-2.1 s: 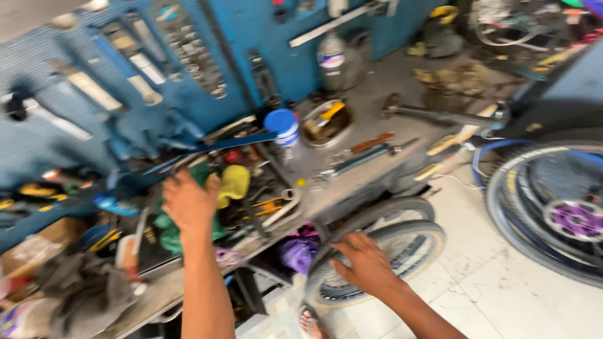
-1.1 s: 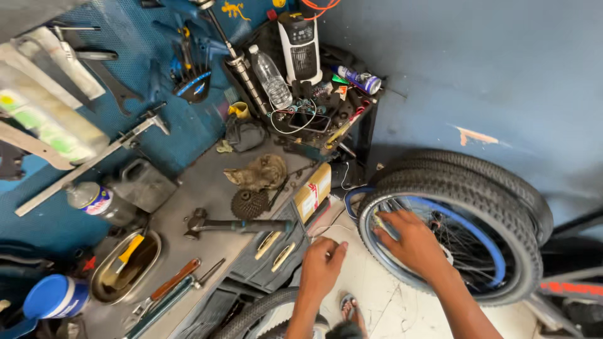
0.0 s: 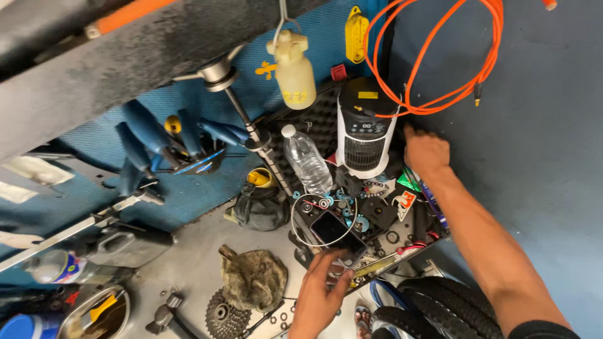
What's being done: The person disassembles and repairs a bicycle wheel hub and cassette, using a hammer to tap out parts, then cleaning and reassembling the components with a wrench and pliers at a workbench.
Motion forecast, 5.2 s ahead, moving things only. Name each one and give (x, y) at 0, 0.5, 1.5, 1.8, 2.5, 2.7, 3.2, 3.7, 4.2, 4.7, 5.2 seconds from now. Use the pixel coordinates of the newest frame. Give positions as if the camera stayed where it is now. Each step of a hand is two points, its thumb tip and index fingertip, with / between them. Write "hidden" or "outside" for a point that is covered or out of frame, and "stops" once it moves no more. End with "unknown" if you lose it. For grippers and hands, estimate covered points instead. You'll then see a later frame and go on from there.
purple and white spray can: (431, 200) (449, 208) (487, 224) (412, 217) (407, 167) (407, 167) (415, 164) (426, 172) (426, 172) (426, 172) hidden
black pouch with strap: (399, 146) (419, 167) (372, 151) (368, 143) (383, 184) (381, 184) (391, 170) (392, 185) (410, 171) hidden hidden
thin metal punch rod: hidden hidden hidden (452, 192) (452, 192) (470, 196) (464, 193) (459, 191) (427, 220) (239, 285) outside
left hand: (351, 270)/(346, 251) (395, 204)/(387, 198) (377, 151)/(363, 138) (368, 146)/(353, 131) (401, 138)/(396, 126) (398, 142)/(393, 127) (403, 148)/(390, 134) (400, 146)/(388, 115) (414, 136)/(398, 122) (244, 273)/(256, 265) outside
right hand: (411, 148)/(411, 127) (423, 185)/(438, 169) (476, 263)/(515, 235) (409, 242)/(434, 226) (450, 206)/(459, 201) (468, 215)/(476, 219) (406, 188)/(440, 170) (442, 212)/(456, 208) (418, 244)/(430, 229) (285, 278)/(279, 263) outside

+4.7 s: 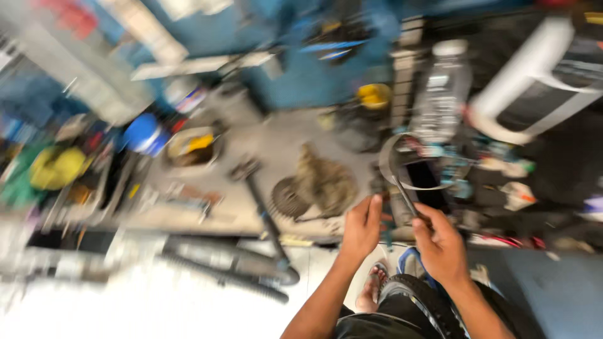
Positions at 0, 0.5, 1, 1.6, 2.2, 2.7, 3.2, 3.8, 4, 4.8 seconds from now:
ball-peen hammer with black and blue handle: (264, 215) (264, 215) (264, 215) (264, 215) (264, 215) (222, 138) (207, 244) (190, 328) (172, 298) (199, 302)
bicycle wheel with tan-wall tire: (224, 276) (224, 276) (224, 276) (212, 280) outside outside outside outside outside outside
thin metal punch rod: (407, 200) outside outside outside outside outside hidden hidden hidden hidden
left hand: (382, 198)/(389, 199) (201, 337)/(215, 331) outside outside outside outside outside outside outside outside
right hand: (415, 225)/(414, 208) outside/(201, 317) (191, 280)/(195, 252) (161, 308)/(167, 279) outside (192, 173)/(188, 153) (98, 245)/(108, 238) (117, 338)/(122, 333) (115, 300)/(120, 281) (129, 292)/(132, 279)

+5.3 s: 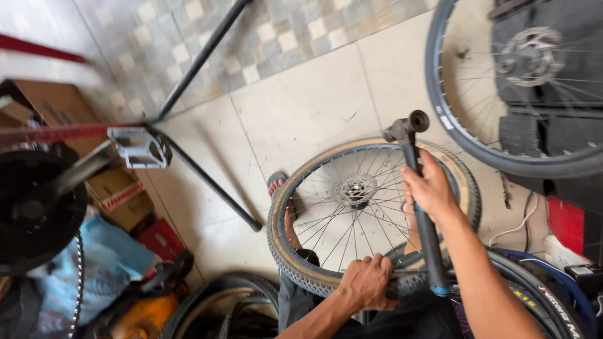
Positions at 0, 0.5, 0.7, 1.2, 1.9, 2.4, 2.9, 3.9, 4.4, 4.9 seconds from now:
ball-peen hammer with black and blue handle: (421, 202) (404, 238) (399, 243) (401, 244) (393, 225) (381, 208) (377, 214) (378, 211) (391, 167) (400, 164)
bicycle wheel with tan-wall tire: (367, 215) (342, 246) (344, 247) (347, 245) (351, 241) (351, 240) stops
thin metal punch rod: hidden (328, 181) (347, 180) (350, 198) (351, 207) (350, 203) (348, 211) (349, 207) stops
left hand: (397, 309)/(380, 270) (328, 196)/(334, 192) (348, 194)/(351, 187) (352, 206)/(349, 205) stops
right hand: (402, 171)/(404, 155) (385, 207)/(389, 199) (380, 214)/(384, 207) (383, 215)/(385, 211) (379, 215)/(386, 203) (374, 211)/(376, 195) (374, 217)/(378, 199) (374, 213)/(379, 196) (380, 179)/(386, 159) (385, 175)/(393, 156)

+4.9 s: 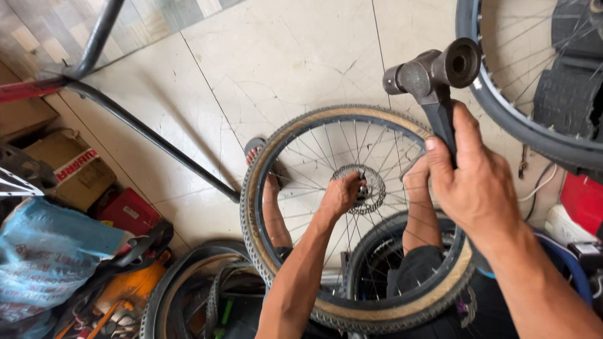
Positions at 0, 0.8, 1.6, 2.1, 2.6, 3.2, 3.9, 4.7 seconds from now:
ball-peen hammer with black and blue handle: (443, 130) (410, 176) (411, 181) (499, 216) outside outside outside outside
bicycle wheel with tan-wall tire: (358, 215) (362, 215) (360, 212) (378, 207) (501, 251) (585, 138) outside outside
bicycle wheel with black Maxxis tire: (539, 68) (539, 68) (539, 68) (539, 68) (539, 68) (539, 68) outside (595, 204)
thin metal punch rod: (361, 176) (362, 175) (359, 168) hidden hidden (499, 91) hidden hidden
left hand: (362, 181)/(360, 182) (361, 182)/(358, 184) (361, 170)/(358, 171) (429, 304)/(401, 277) (442, 287)/(461, 244) (447, 98)/(498, 69) outside outside
right hand: (426, 148)/(436, 119) (403, 181)/(412, 156) (404, 188)/(408, 164) (517, 230)/(528, 204) outside outside outside (574, 285)/(602, 289)

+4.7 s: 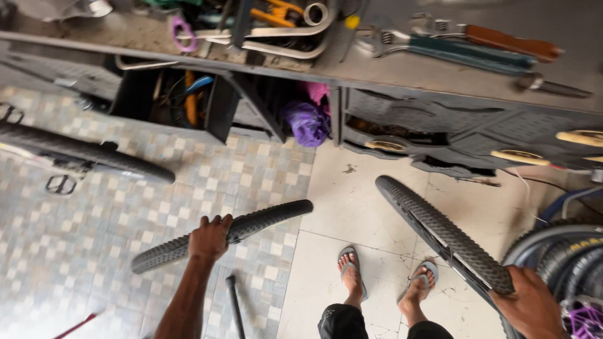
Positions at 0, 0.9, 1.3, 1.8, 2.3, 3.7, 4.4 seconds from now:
ball-peen hammer with black and blue handle: outside outside outside outside hidden (481, 336) (490, 331)
bicycle wheel with tan-wall tire: (224, 235) (268, 171) stops
bicycle wheel with black Maxxis tire: (448, 245) (407, 271) (408, 274) (429, 322) (429, 322) (404, 307) (410, 307)
thin metal punch rod: hidden (220, 187) (313, 211) (397, 251) (414, 254) (407, 273) (412, 271)
left hand: (225, 240)/(228, 220) (254, 165)/(258, 145) (313, 216)/(307, 207) (394, 264)/(394, 252) (417, 252)/(414, 242) (409, 276)/(409, 275) (414, 272)/(415, 272)
right hand: (495, 293)/(507, 275) (414, 319)/(420, 294) (412, 338)/(406, 302) (503, 328)/(511, 308) outside (478, 336)/(478, 331) (485, 329)/(486, 322)

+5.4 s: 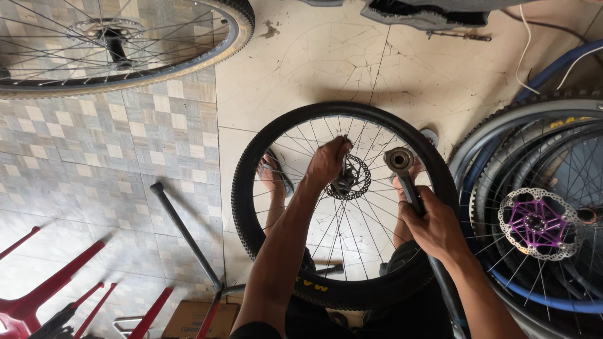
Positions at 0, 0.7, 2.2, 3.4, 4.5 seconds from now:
ball-peen hammer with black and blue handle: (417, 207) (423, 204) (375, 170) (414, 202) (506, 225)
bicycle wheel with black Maxxis tire: (345, 203) (342, 203) (344, 204) (343, 200) (361, 165)
thin metal punch rod: (345, 153) (345, 160) (346, 166) (347, 154) hidden
left hand: (349, 144)/(347, 150) (351, 157)/(346, 163) (349, 165)/(348, 169) (349, 154)/(349, 156) (393, 199)/(364, 163)
right hand: (402, 206)/(407, 204) (409, 206)/(414, 199) (367, 164)/(376, 164) (406, 197)/(414, 191) (490, 204)/(487, 205)

